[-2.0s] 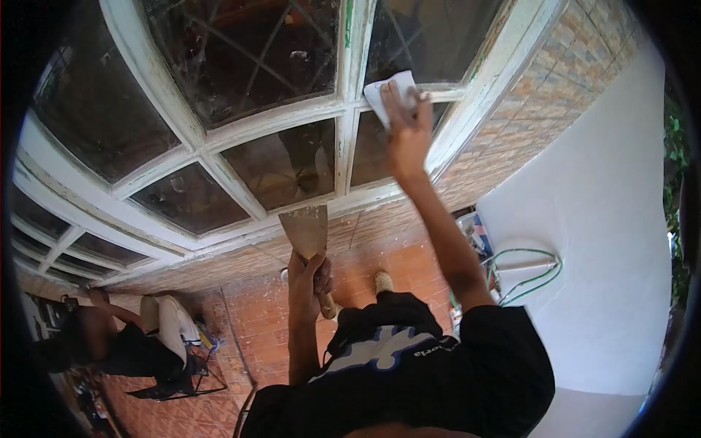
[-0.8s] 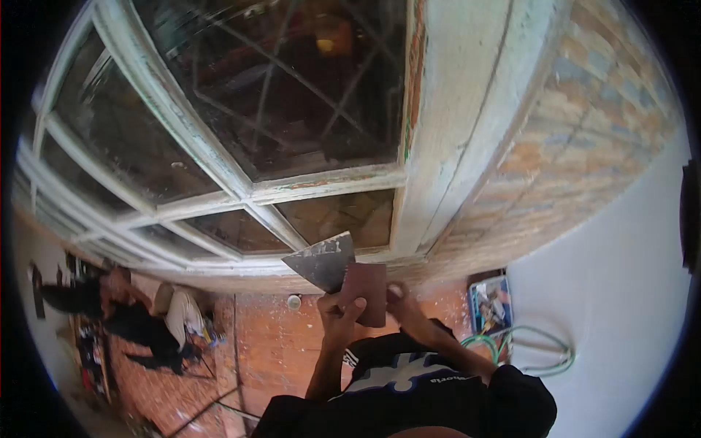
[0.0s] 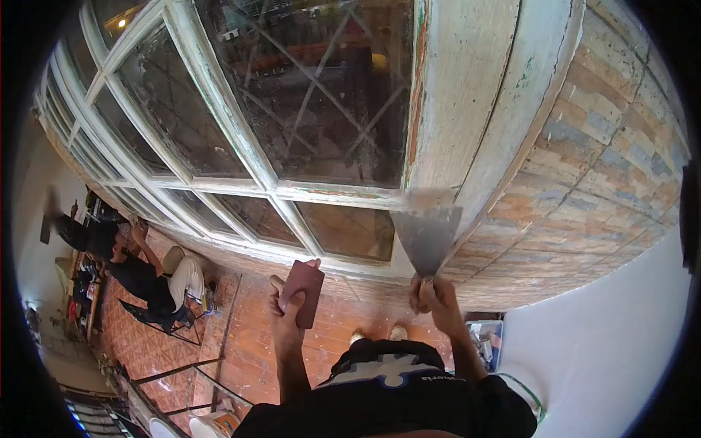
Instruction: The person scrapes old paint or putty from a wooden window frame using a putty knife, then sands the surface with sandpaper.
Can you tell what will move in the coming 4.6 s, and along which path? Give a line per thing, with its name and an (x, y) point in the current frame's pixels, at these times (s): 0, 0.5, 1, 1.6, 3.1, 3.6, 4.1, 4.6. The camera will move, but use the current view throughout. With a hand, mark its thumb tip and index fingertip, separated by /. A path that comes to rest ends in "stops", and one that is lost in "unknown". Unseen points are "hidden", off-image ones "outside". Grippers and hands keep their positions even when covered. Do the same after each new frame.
wide putty knife with wooden handle: (427, 250) (384, 212) (394, 190) (409, 172) (434, 175) (446, 183) (432, 175) (433, 166)
reddish-brown sandpaper sheet with white backing: (302, 293) (330, 270) (351, 288) (410, 267) (468, 264) (473, 282) (472, 266) (480, 257)
left hand: (301, 293)/(294, 280) (305, 265)/(322, 227) (379, 218)/(395, 206) (423, 154)/(424, 156) (442, 149)/(436, 154) (458, 159)/(455, 171) (443, 153)/(441, 169) (447, 140)/(445, 156)
right hand: (423, 282)/(414, 292) (384, 250)/(381, 257) (406, 231)/(403, 235) (413, 217)/(414, 215) (517, 314)/(534, 276) (513, 281)/(511, 250) (494, 277)/(495, 251) (515, 295)/(516, 262)

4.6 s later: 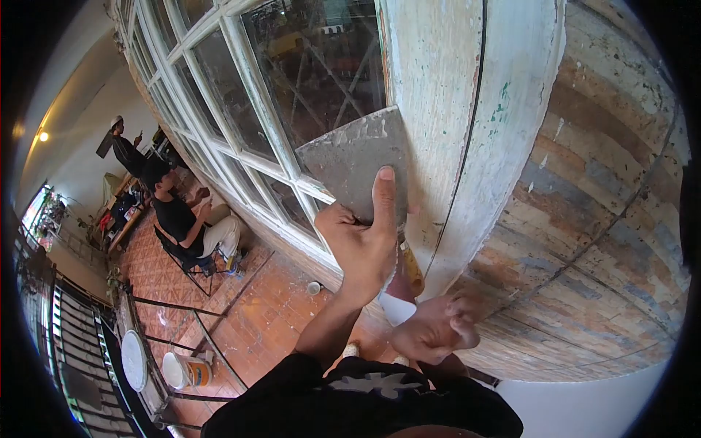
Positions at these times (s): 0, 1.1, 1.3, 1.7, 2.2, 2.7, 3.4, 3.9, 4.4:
reddish-brown sandpaper sheet with white backing: (399, 292) (377, 289) (378, 281) (372, 288) (377, 287) (381, 284) (387, 290) (371, 302) (321, 281)
left hand: (392, 167)/(400, 184) (380, 169)/(390, 179) (384, 163)/(388, 174) (384, 173)/(387, 178) (384, 166)/(389, 179) (381, 166)/(392, 179) (382, 167)/(399, 178) (382, 180)/(395, 186) (404, 174)/(407, 159)
right hand: (448, 355)/(458, 321) (439, 344)/(454, 307) (423, 351)/(435, 315) (424, 348)/(428, 313) (435, 349)/(445, 311) (438, 361)/(448, 326) (441, 335)/(454, 286) (412, 272)/(422, 244) (414, 278)/(419, 248)

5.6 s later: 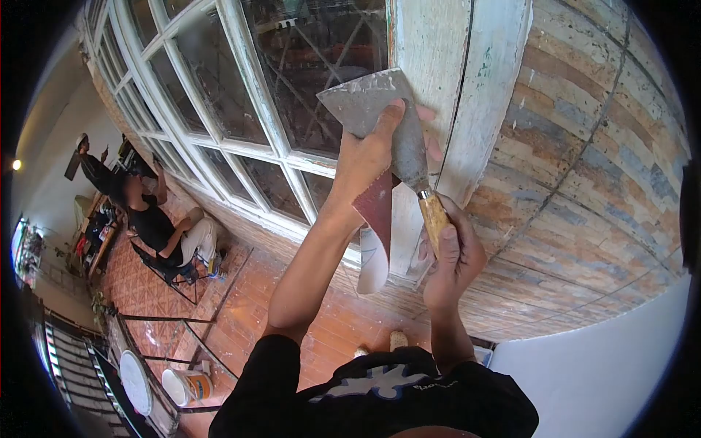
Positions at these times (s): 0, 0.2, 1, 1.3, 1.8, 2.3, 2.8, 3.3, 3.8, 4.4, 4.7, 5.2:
wide putty knife with wooden handle: (396, 148) (395, 146) (400, 142) (399, 138) (397, 136) (396, 140) (395, 138) (400, 133) (401, 127) (389, 132) (394, 126) (395, 136)
reddish-brown sandpaper sheet with white backing: (375, 224) (368, 220) (383, 218) (381, 215) (376, 212) (375, 211) (380, 211) (400, 217) (383, 204) (359, 198) (362, 194) (371, 206)
left hand: (399, 99)/(420, 111) (402, 98)/(417, 109) (407, 99)/(402, 100) (408, 99)/(396, 96) (402, 91)/(405, 99) (399, 93)/(398, 95) (406, 94)/(390, 93) (404, 97)/(394, 91) (410, 84)/(392, 82) (403, 87)/(385, 91) (400, 81)/(398, 88) (402, 94)/(388, 96)
right hand: (440, 224)/(438, 201) (428, 210)/(426, 193) (457, 241)/(466, 199) (472, 276)/(496, 225) (461, 298)/(488, 255) (463, 265)/(478, 224) (473, 275)/(491, 234) (473, 240)/(481, 201) (494, 270)/(503, 222) (469, 249)/(481, 199) (445, 271)/(458, 221) (457, 275)/(467, 233)

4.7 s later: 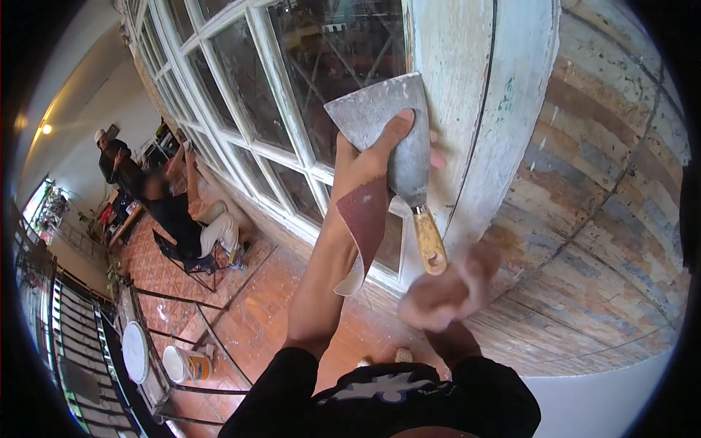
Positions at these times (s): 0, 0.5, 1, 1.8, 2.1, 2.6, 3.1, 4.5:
wide putty knife with wooden handle: (403, 159) (405, 168) (406, 158) (403, 163) (411, 169) (405, 164) (408, 152) (398, 188)
reddish-brown sandpaper sheet with white backing: (363, 224) (372, 236) (377, 229) (375, 233) (394, 252) (400, 250) (398, 240) (346, 377)
left hand: (411, 112)/(413, 117) (414, 126)/(404, 124) (411, 116)/(417, 123) (416, 118)/(409, 112) (422, 125)/(414, 119) (410, 126)/(414, 136) (412, 118)/(410, 123) (353, 356)/(354, 357)
right hand: (434, 311)/(454, 265) (447, 317)/(464, 277) (427, 298)/(456, 252) (440, 291)/(448, 263) (457, 330)/(478, 283) (443, 290)/(463, 251) (449, 307)/(464, 252) (424, 255)/(410, 247)

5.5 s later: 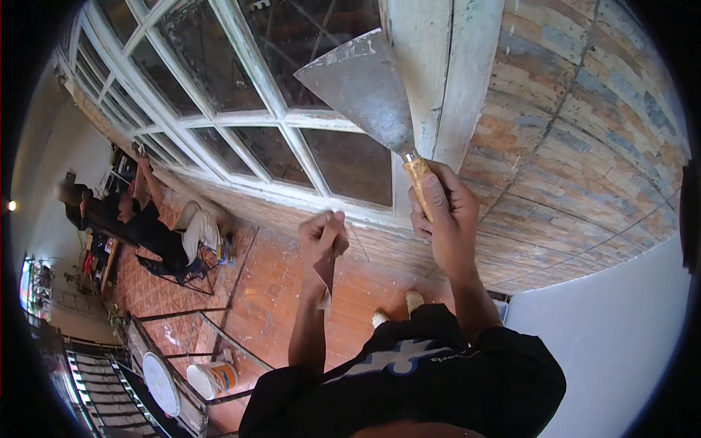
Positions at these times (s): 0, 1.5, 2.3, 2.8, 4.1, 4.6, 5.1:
wide putty knife with wooden handle: (381, 112) (398, 78) (388, 65) (397, 65) stops
reddish-brown sandpaper sheet with white backing: (325, 274) (421, 159) (409, 143) (421, 136) (413, 134) stops
left hand: (332, 213)/(344, 228) (399, 53)/(402, 64) (387, 32)/(385, 48) (399, 26)/(392, 35) (394, 23)/(397, 33) (390, 21)/(394, 33) (399, 21)/(391, 30)
right hand: (426, 176)/(407, 167) (494, 170)/(493, 131) (409, 118)/(426, 106) (483, 179)/(478, 158) (487, 210)/(479, 165) (494, 203)/(484, 157) (443, 189)/(452, 127)

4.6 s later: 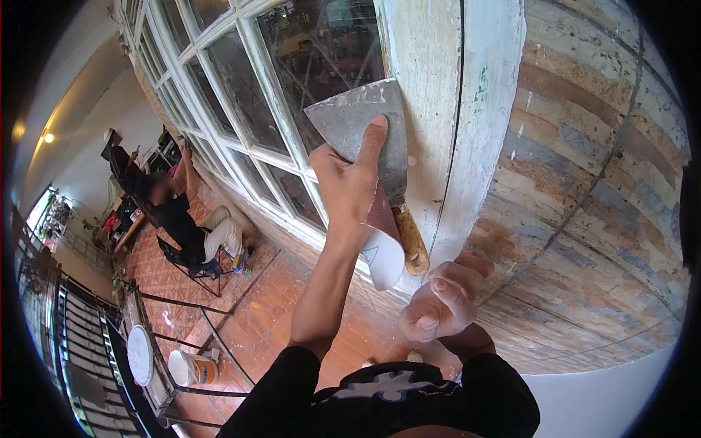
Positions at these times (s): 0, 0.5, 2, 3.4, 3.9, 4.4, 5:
wide putty knife with wooden handle: (382, 162) (376, 165) (375, 146) (371, 158) (372, 160) (371, 156) (363, 162)
reddish-brown sandpaper sheet with white backing: (382, 239) (380, 237) (385, 229) (366, 224) (368, 229) (377, 235) (344, 216)
left hand: (382, 116)/(390, 127) (388, 119)/(386, 123) (381, 110)/(391, 121) (378, 118)/(383, 128) (386, 117)/(383, 126) (385, 117)/(383, 123) (365, 118)/(379, 131)
right hand: (432, 328)/(434, 284) (398, 297)/(418, 243) (395, 310)/(409, 281) (386, 285)/(403, 232) (409, 318)/(418, 265) (395, 303)/(406, 264) (397, 284)/(410, 243)

